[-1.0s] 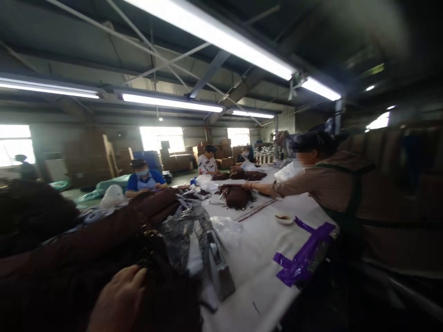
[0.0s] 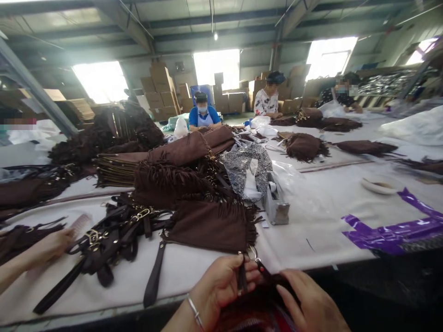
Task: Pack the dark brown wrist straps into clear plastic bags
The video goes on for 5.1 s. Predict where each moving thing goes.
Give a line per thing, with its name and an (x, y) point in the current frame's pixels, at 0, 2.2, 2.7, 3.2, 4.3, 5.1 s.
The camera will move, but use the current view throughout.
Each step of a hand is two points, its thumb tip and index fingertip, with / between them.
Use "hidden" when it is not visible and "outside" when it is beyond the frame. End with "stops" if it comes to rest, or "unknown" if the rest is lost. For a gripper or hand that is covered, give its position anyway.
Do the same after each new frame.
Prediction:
dark brown wrist strap with gold clasp: (271, 279) hidden (263, 271) hidden (274, 311) hidden
small translucent white wrapping piece: hidden hidden hidden (253, 264) (255, 285) (257, 284)
right hand: (279, 287)/(275, 278) (301, 189)/(301, 192) (293, 236)/(299, 242) (254, 248)/(260, 257) (258, 282)/(262, 293) (252, 267)/(258, 281)

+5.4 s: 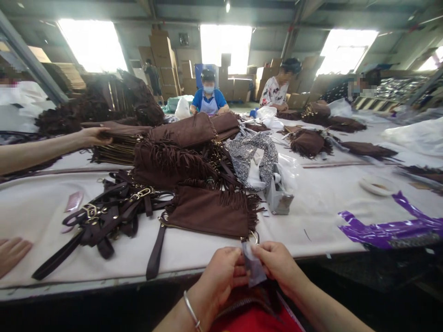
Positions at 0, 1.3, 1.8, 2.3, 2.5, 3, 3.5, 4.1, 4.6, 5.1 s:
small translucent white wrapping piece: (253, 265) (241, 244) (242, 244) (242, 245) stops
right hand: (251, 244)/(257, 257) (249, 245)/(244, 245) (250, 242)/(244, 244) (249, 245)/(249, 249) (250, 248)/(245, 251) (248, 248)/(249, 252) (248, 256)/(250, 258) (299, 188)/(297, 190) (286, 189)/(286, 191) (290, 204)/(291, 210)

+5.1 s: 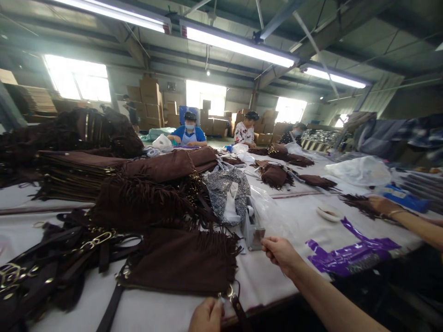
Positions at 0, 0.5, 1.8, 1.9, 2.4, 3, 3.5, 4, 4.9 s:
small translucent white wrapping piece: (221, 302) (227, 308) (225, 309) (225, 309) (223, 307) (221, 316) (218, 317) (217, 308) (223, 310)
left hand: (220, 299)/(221, 316) (224, 306)/(229, 319) (221, 308)/(227, 319) (220, 308)/(227, 319) (225, 306)/(224, 318) (220, 311)/(225, 331) (219, 313)/(220, 331) (216, 317)/(214, 328) (226, 309)/(226, 331)
right hand: (263, 240)/(265, 245) (235, 303)/(243, 316) (230, 307)/(236, 317) (234, 312)/(236, 323) (228, 312)/(225, 324) (222, 314)/(223, 328) (217, 304)/(212, 309) (213, 300)/(211, 311) (224, 301)/(218, 318)

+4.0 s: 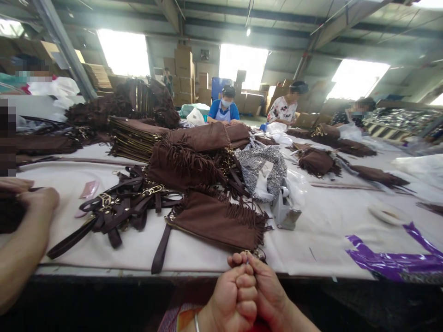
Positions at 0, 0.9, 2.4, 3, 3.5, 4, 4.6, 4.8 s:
dark brown wrist strap with gold clasp: hidden hidden (260, 252) (259, 253) (257, 254) (274, 269) (274, 273) (273, 273)
small translucent white wrapping piece: (246, 259) (250, 262) (219, 236) stops
long translucent white wrapping strip: hidden hidden hidden hidden (260, 252) (265, 260) (268, 268) (272, 251)
left hand: (248, 264)/(244, 271) (256, 262)/(254, 277) (247, 239)/(248, 244) unknown
right hand: (245, 252)/(243, 259) (255, 255)/(248, 266) unknown

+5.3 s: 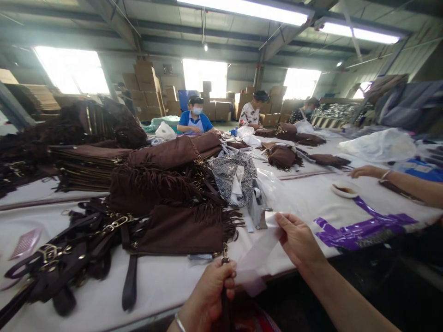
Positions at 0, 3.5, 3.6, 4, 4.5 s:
dark brown wrist strap with gold clasp: (225, 297) hidden (231, 258) (231, 274) (231, 282)
long translucent white wrapping strip: (256, 254) hidden (246, 254) (250, 268) (258, 281)
right hand: (276, 214)/(277, 217) (326, 187)/(325, 197) (311, 206)/(317, 224) (244, 250)/(248, 265) (257, 271)/(260, 279)

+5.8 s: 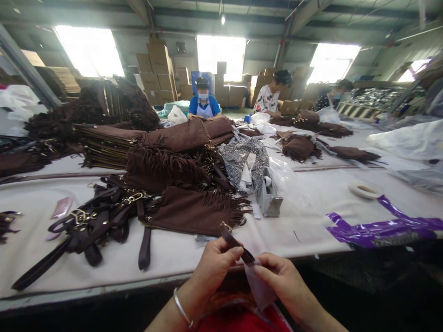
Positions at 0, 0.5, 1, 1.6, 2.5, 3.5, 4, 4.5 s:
dark brown wrist strap with gold clasp: (240, 248) (244, 254) (244, 262) (238, 247) (238, 248) (236, 246) (239, 251) (245, 256)
long translucent white wrapping strip: (260, 283) (257, 285) (259, 262) (256, 272) (257, 280) (257, 281) (255, 281) (266, 294)
left hand: (244, 250)/(244, 249) (244, 250)/(245, 252) (252, 276)/(257, 269) (236, 244)/(237, 241) (238, 244)/(239, 243) (237, 241)/(239, 242) (243, 249)/(244, 250) (230, 233)/(239, 243)
right hand: (253, 267)/(251, 269) (252, 269)/(248, 265) (256, 247)/(256, 237) (254, 257)/(257, 267) (253, 261)/(254, 271) (251, 262)/(251, 270) (247, 263)/(244, 260) (256, 268)/(261, 280)

